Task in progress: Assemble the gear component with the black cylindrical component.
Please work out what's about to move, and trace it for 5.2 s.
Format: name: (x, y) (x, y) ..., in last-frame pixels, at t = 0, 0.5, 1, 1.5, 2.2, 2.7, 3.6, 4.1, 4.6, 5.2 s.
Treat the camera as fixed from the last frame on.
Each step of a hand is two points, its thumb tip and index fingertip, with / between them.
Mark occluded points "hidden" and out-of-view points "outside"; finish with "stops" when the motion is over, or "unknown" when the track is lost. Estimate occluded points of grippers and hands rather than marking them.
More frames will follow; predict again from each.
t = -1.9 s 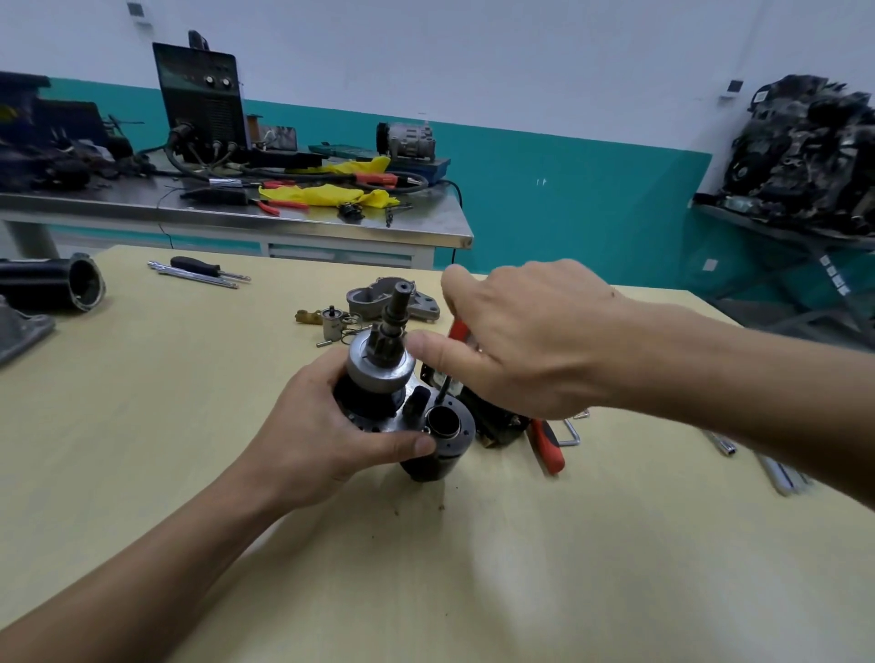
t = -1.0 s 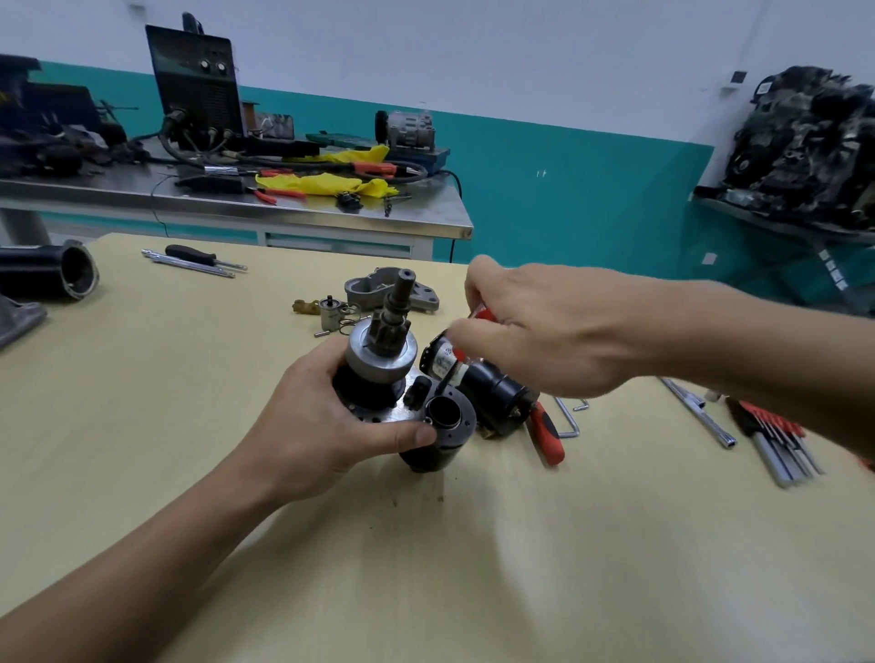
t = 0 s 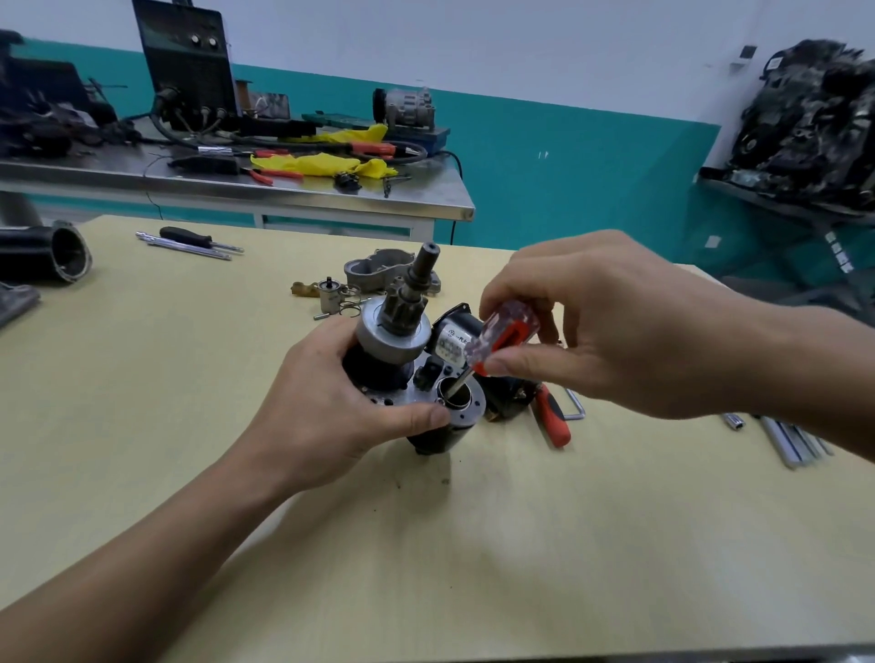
stubby screwdriver with red and clear handle: (494, 340) (486, 346) (481, 394) (487, 342) (489, 346) (496, 337) (490, 339) (480, 334) (485, 358) (480, 347)
left hand: (451, 419)/(414, 344) (453, 417)/(417, 340) (451, 421)/(419, 345) (458, 418)/(423, 330) (460, 419)/(429, 329) stops
right hand: (480, 367)/(469, 330) (475, 375)/(458, 335) (455, 367)/(484, 341) (465, 344)/(505, 342) (457, 339)/(501, 332) (454, 342)/(502, 332) (447, 346)/(490, 333) (441, 327)/(504, 352) (434, 314)/(540, 354) (435, 311)/(506, 337)

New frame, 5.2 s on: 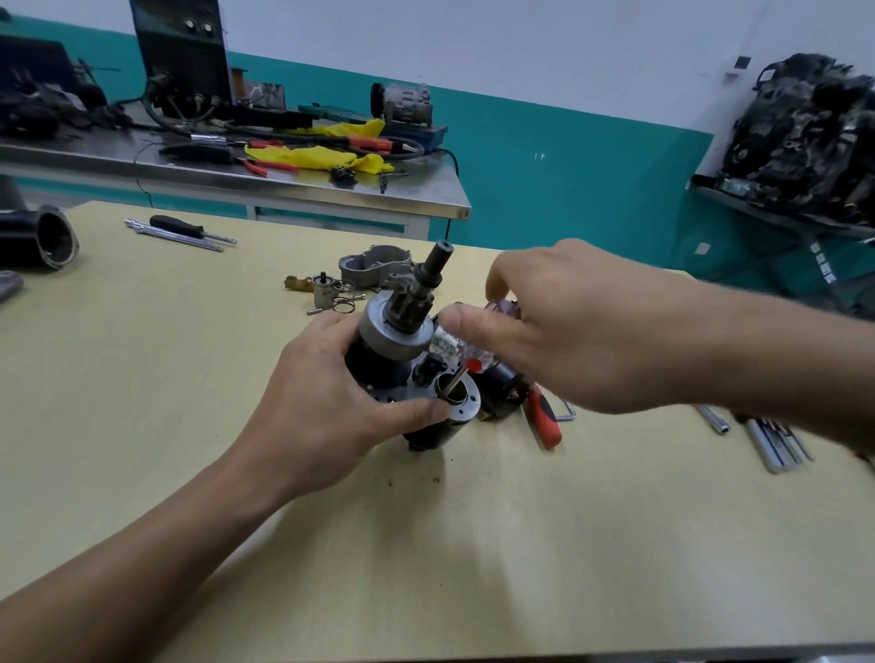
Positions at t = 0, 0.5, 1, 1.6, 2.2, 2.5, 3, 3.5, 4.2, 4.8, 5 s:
starter gear assembly with pinion shaft and solenoid: (407, 370) (408, 371) (404, 371) (406, 374) (373, 361) (363, 358) (341, 386) (322, 417) (340, 391) (354, 416) (354, 416)
stubby screwdriver with red and clear handle: (479, 347) (492, 345) (472, 364) (493, 353) (577, 352) (588, 365) (607, 388) stops
ratchet wrench with red and black handle: (540, 411) (540, 411) (540, 411) (540, 411) (540, 411) (557, 407) (583, 334) (606, 345) (706, 319) (835, 307) (830, 306)
left hand: (461, 416)/(428, 333) (457, 414)/(422, 344) (455, 433)/(418, 336) (462, 429)/(431, 351) (407, 405)/(383, 323) (391, 399)/(380, 339) (322, 386)/(325, 330) (295, 441)/(302, 369) (228, 402)/(295, 349) (552, 258)/(559, 257) (612, 312)/(612, 301)
right hand: (434, 310)/(503, 338) (445, 347)/(485, 335) (436, 386)/(475, 350) (439, 355)/(502, 372) (559, 350)/(569, 356) (515, 346)/(535, 363) (520, 296)/(508, 304) (524, 309)/(510, 320) (626, 278)/(610, 288) (696, 281)/(671, 280) (701, 287)/(676, 285)

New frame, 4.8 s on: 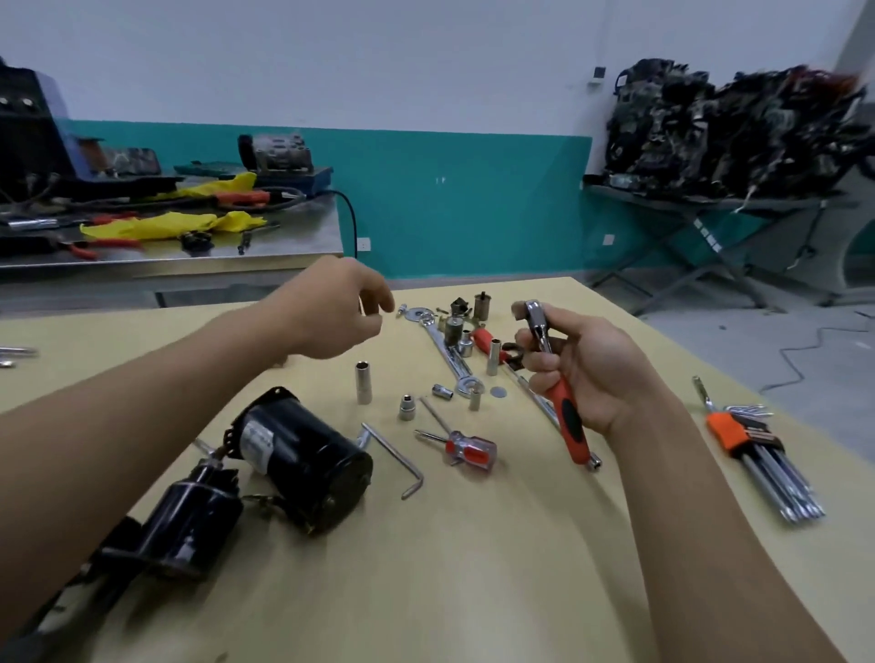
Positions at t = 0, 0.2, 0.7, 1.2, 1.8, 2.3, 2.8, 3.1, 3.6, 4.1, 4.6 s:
starter gear assembly with pinion shaft and solenoid: (137, 550) (137, 550) (137, 550) (137, 550) (137, 550) (123, 607) (184, 587) (174, 600) (191, 635) (194, 639) (164, 657)
ratchet wrench with red and black handle: (558, 385) (570, 375) (557, 376) (398, 436) hidden hidden outside outside (151, 662) outside (185, 642)
small screwdriver bit socket: (474, 398) (474, 398) (447, 372) (410, 337) (279, 398) (303, 437) (239, 484) (196, 491) (234, 535) (235, 543) (257, 547)
left hand: (381, 312)/(393, 307) (463, 355)/(465, 341) (474, 334)/(482, 336) (394, 344)/(412, 335) (258, 393)/(260, 393) (181, 558)/(155, 489) (140, 504)/(141, 485) (174, 490)/(178, 528) (176, 517)/(200, 541) (182, 519)/(201, 546) (231, 550)/(174, 611)
right hand: (529, 311)/(505, 315) (539, 314)/(516, 317) (523, 320)/(505, 324) (431, 324)/(403, 321) (301, 350)/(273, 393) (311, 403)/(284, 419) (218, 453)/(256, 489) (199, 477)/(201, 511) (243, 524)/(233, 549) (241, 535)/(228, 560) (234, 546)/(213, 553)

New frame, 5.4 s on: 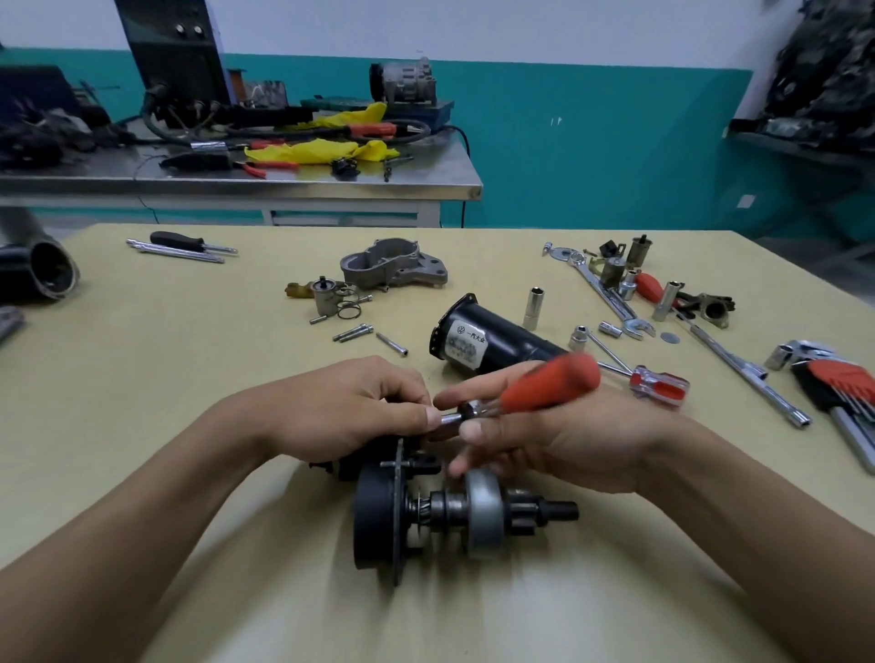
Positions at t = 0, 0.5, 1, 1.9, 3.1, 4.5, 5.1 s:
starter gear assembly with pinion shaft and solenoid: (407, 500) (397, 508) (391, 510) (376, 510) (369, 508) stops
ratchet wrench with red and black handle: (526, 391) (452, 355) (459, 359) (448, 351) (432, 330) (424, 349) (427, 338)
small screwdriver bit socket: (447, 418) (455, 430) (453, 440) hidden hidden hidden (404, 436)
left hand: (445, 416)/(422, 449) (465, 434)/(445, 456) (457, 441)/(442, 453) (447, 435)/(432, 460) (448, 432)/(421, 448) (438, 434)/(411, 445) (418, 385)/(381, 434)
right hand: (464, 443)/(431, 419) (439, 383)/(468, 439) (437, 405)/(471, 461) (426, 416)/(426, 441) (425, 438)/(416, 427) (408, 404)/(410, 433) (412, 413)/(405, 421)

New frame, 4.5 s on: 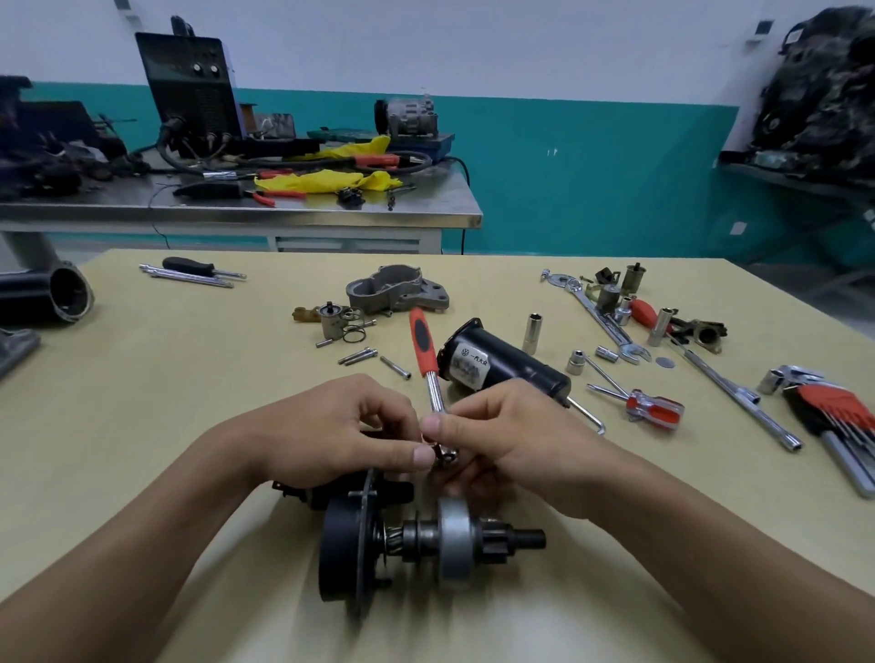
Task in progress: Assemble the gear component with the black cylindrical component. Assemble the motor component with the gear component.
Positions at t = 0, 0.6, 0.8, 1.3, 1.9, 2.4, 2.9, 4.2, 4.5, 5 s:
starter gear assembly with pinion shaft and solenoid: (375, 526) (376, 523) (376, 524) (363, 530) (383, 515) (383, 499) (379, 504) (398, 475) stops
ratchet wrench with red and black handle: (429, 373) (432, 362) (438, 359) (443, 381) (436, 354) (435, 358) (680, 256) (638, 353) stops
small screwdriver bit socket: hidden (409, 456) (405, 457) (422, 459) (411, 447) (412, 440) (651, 330) hidden hidden hidden
small metal cylindrical plunger: (331, 321) (331, 321) (331, 321) (331, 321) (331, 321) (331, 321) (331, 321) (331, 321) (331, 321) (342, 291)
left hand: (441, 455)/(415, 466) (422, 407)/(386, 455) (423, 407)/(387, 456) (440, 441)/(390, 466) (416, 381)/(374, 430) (420, 374)/(369, 423) (409, 402)/(402, 411) (336, 320)/(316, 284) (342, 323)/(331, 283) (357, 301)/(360, 276)
right hand: (413, 426)/(414, 454) (417, 434)/(410, 442) (417, 453)/(412, 440) (418, 415)/(433, 459) (428, 386)/(447, 436) (424, 370)/(438, 440) (680, 271)/(673, 329) (518, 316)/(515, 323) (365, 321)/(369, 294) (379, 335)/(385, 319)

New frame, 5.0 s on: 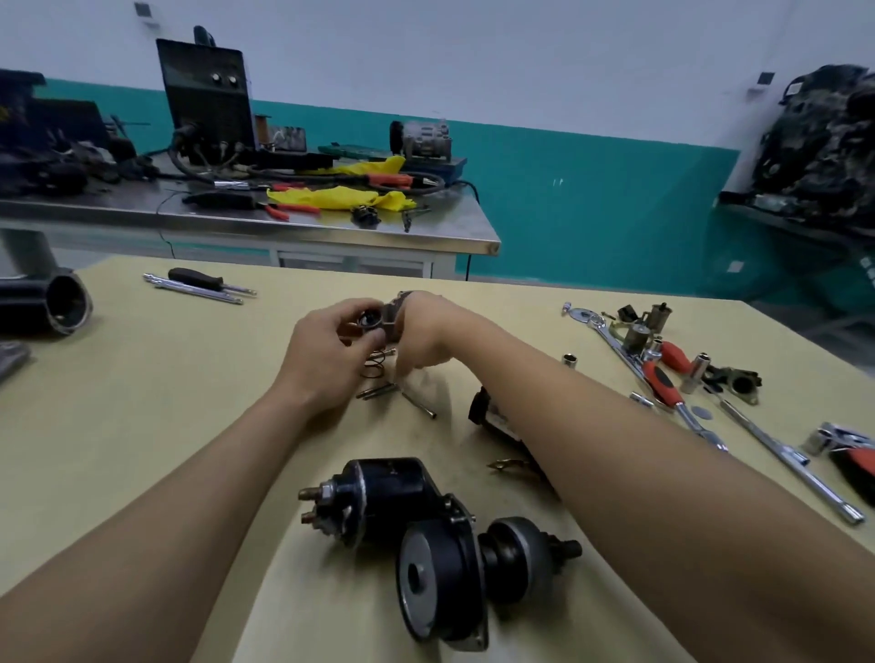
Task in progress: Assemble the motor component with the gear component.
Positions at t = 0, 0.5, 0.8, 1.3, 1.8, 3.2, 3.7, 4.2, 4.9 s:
starter gear assembly with pinion shaft and solenoid: (435, 547) (435, 547) (435, 547) (435, 547) (435, 547) (435, 547) (423, 531) (399, 520) (400, 525)
black cylindrical motor with white label: (509, 431) (509, 431) (509, 431) (509, 431) (509, 431) (509, 431) (509, 431) (509, 431) (529, 419)
brass forked lever: (328, 340) (328, 340) (364, 328) (457, 297) (467, 341) (446, 351) (449, 429) (379, 395) (361, 411)
small metal cylindrical plunger: (368, 320) (368, 358) (354, 345) (374, 328) (406, 365) (409, 360) (371, 384) (337, 405) (303, 433)
left hand: (380, 330)/(385, 303) (389, 373)/(391, 342) (374, 354)/(359, 333) (378, 308)/(374, 302) (413, 341)/(441, 320) (409, 318)/(449, 340) (463, 408)/(449, 423) (378, 386)/(382, 380) (380, 400)/(340, 424)
right hand: (400, 367)/(406, 350) (347, 303)/(347, 293) (352, 330)/(356, 327) (461, 293)/(439, 317) (465, 315)/(475, 373) (514, 358)/(566, 460) (426, 618)/(482, 542) (485, 494)/(462, 422) (500, 446)/(536, 410)

